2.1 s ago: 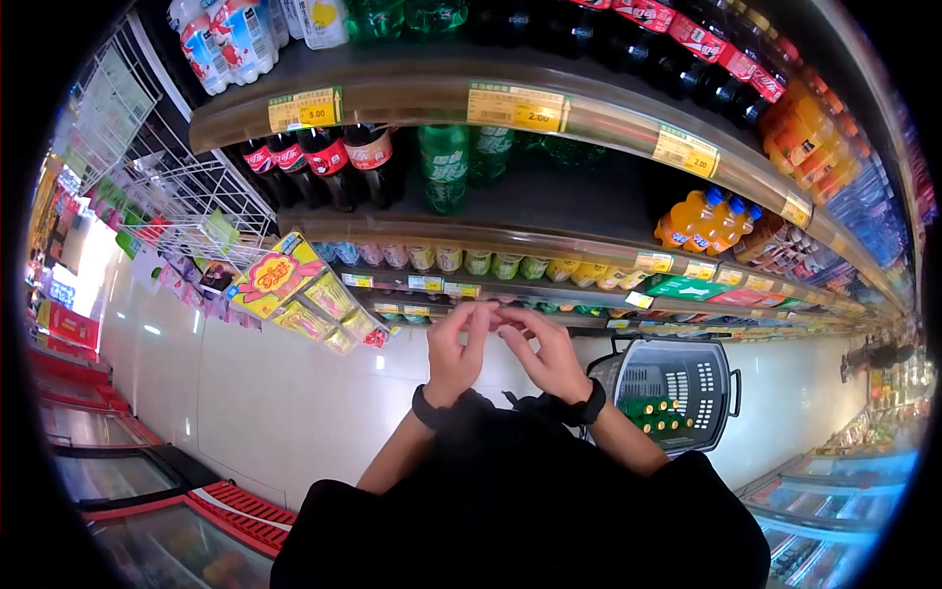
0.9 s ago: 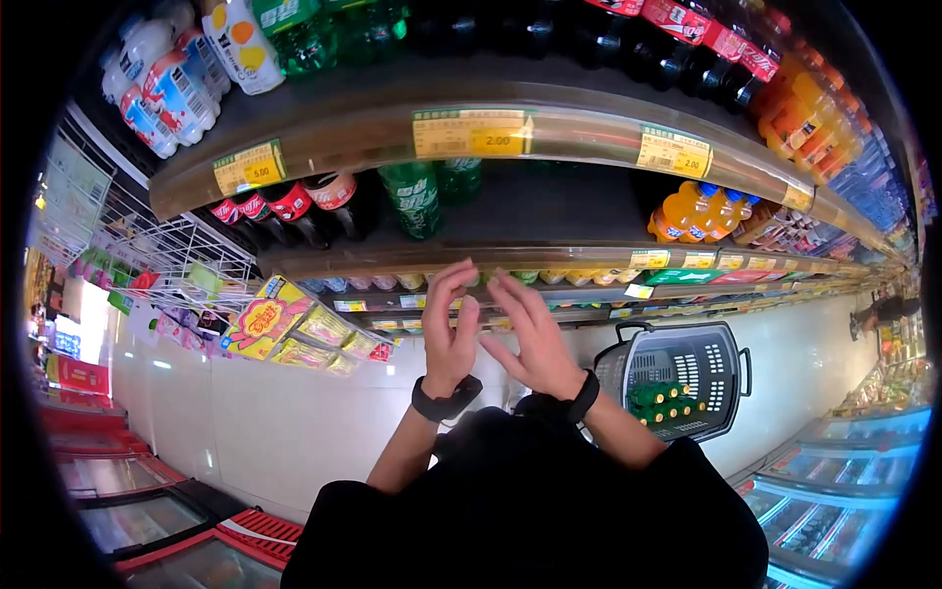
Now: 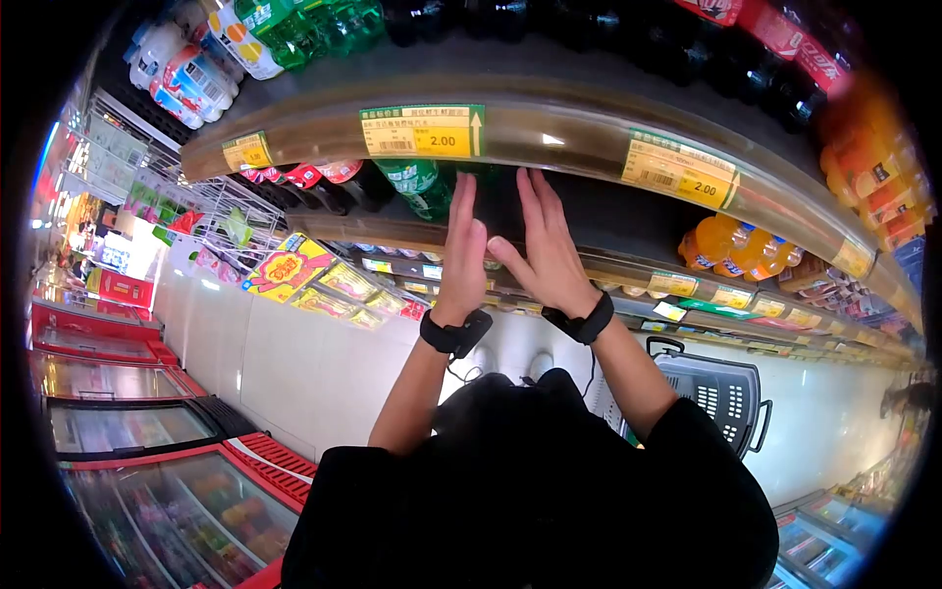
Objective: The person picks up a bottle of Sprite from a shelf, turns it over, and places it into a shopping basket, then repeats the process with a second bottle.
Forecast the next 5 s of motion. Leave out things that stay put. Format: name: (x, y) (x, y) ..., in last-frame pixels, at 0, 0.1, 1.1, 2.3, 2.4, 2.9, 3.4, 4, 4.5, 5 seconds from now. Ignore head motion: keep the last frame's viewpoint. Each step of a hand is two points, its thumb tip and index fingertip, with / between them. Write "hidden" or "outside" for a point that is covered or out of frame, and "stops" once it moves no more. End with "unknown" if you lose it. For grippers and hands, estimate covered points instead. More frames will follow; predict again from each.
green Sprite bottle with yellow cap: (467, 166) (468, 167) (475, 174) (498, 176) (500, 177) (511, 190) (503, 199) (549, 251) (638, 416) (666, 535)
left hand: (477, 220)/(474, 178) (473, 214)/(470, 174) (466, 194)/(459, 161) (465, 174)/(472, 148) (464, 177)/(476, 150) (464, 184)/(488, 156) (455, 195)/(487, 163) (502, 267)/(531, 231) (586, 428)/(613, 395) (627, 540)/(653, 509)
right hand: (494, 242)/(525, 173) (490, 229)/(519, 164) (481, 174)/(486, 153) (513, 170)/(520, 153) (522, 170)/(524, 156) (539, 189)/(549, 167) (535, 208)/(550, 180) (566, 304)/(588, 266) (625, 479)/(653, 441) (631, 577)/(668, 553)

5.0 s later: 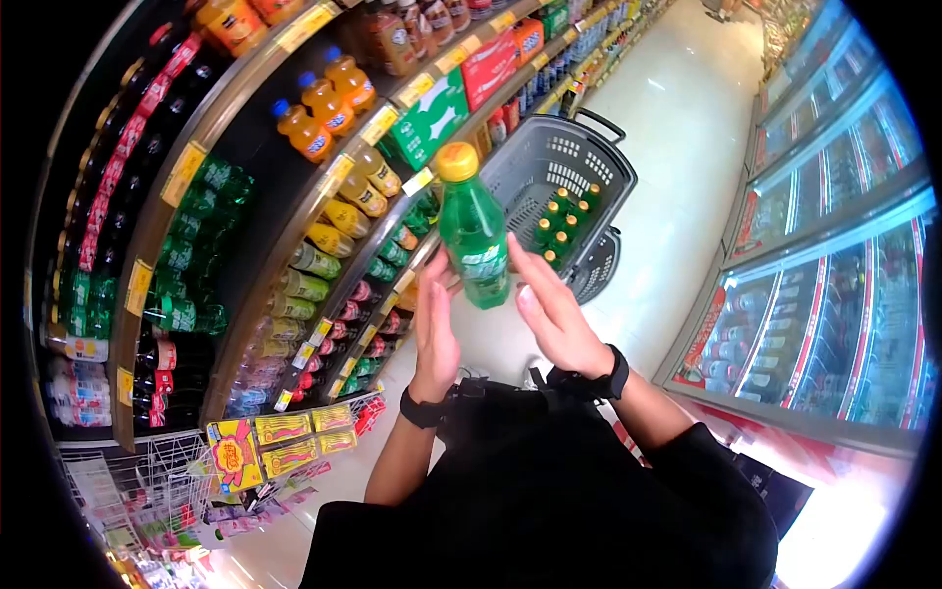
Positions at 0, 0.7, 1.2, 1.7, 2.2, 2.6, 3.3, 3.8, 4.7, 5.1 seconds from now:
green Sprite bottle with yellow cap: (475, 236) (576, 199) (541, 159) (543, 159) (573, 161) (566, 167) (553, 198) (541, 218) (530, 237) (530, 247)
left hand: (433, 282)/(444, 246) (537, 230)/(543, 206) (518, 185)/(516, 163) (528, 169)/(529, 154) (559, 168)/(556, 155) (550, 176)/(546, 165) (535, 188)/(538, 200) (531, 206)/(532, 218) (533, 228)/(533, 238) (531, 240)/(528, 248)
right hand: (516, 295)/(514, 238) (617, 237)/(602, 207) (559, 188)/(563, 169) (553, 175)/(565, 174) (583, 173)/(589, 178) (580, 180)/(585, 181) (558, 198)/(565, 205) (547, 208)/(557, 225) (522, 225)/(533, 238) (521, 231)/(537, 247)

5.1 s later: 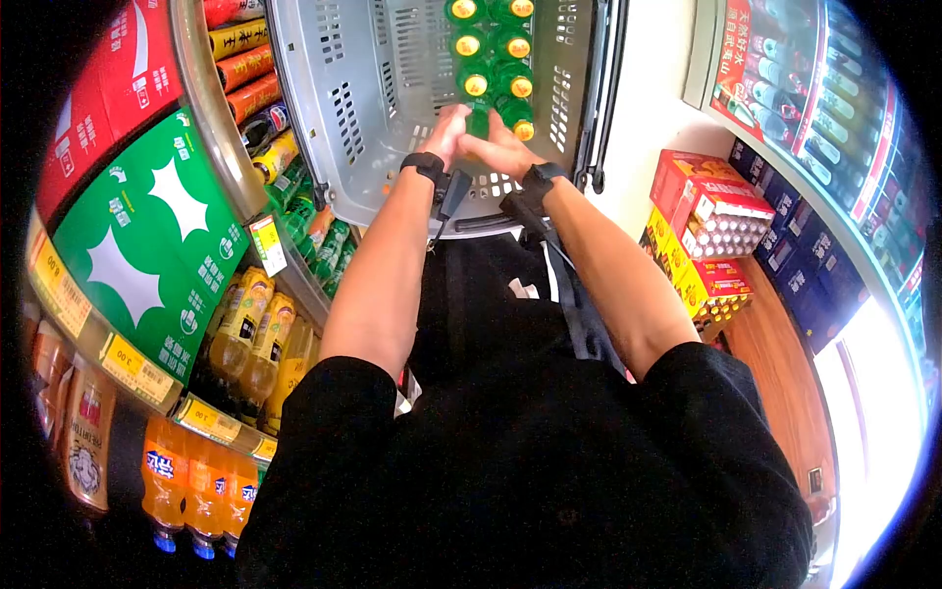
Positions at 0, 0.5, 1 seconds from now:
right hand: (455, 143)/(487, 112) (457, 126)/(500, 106) (464, 126)/(502, 107)

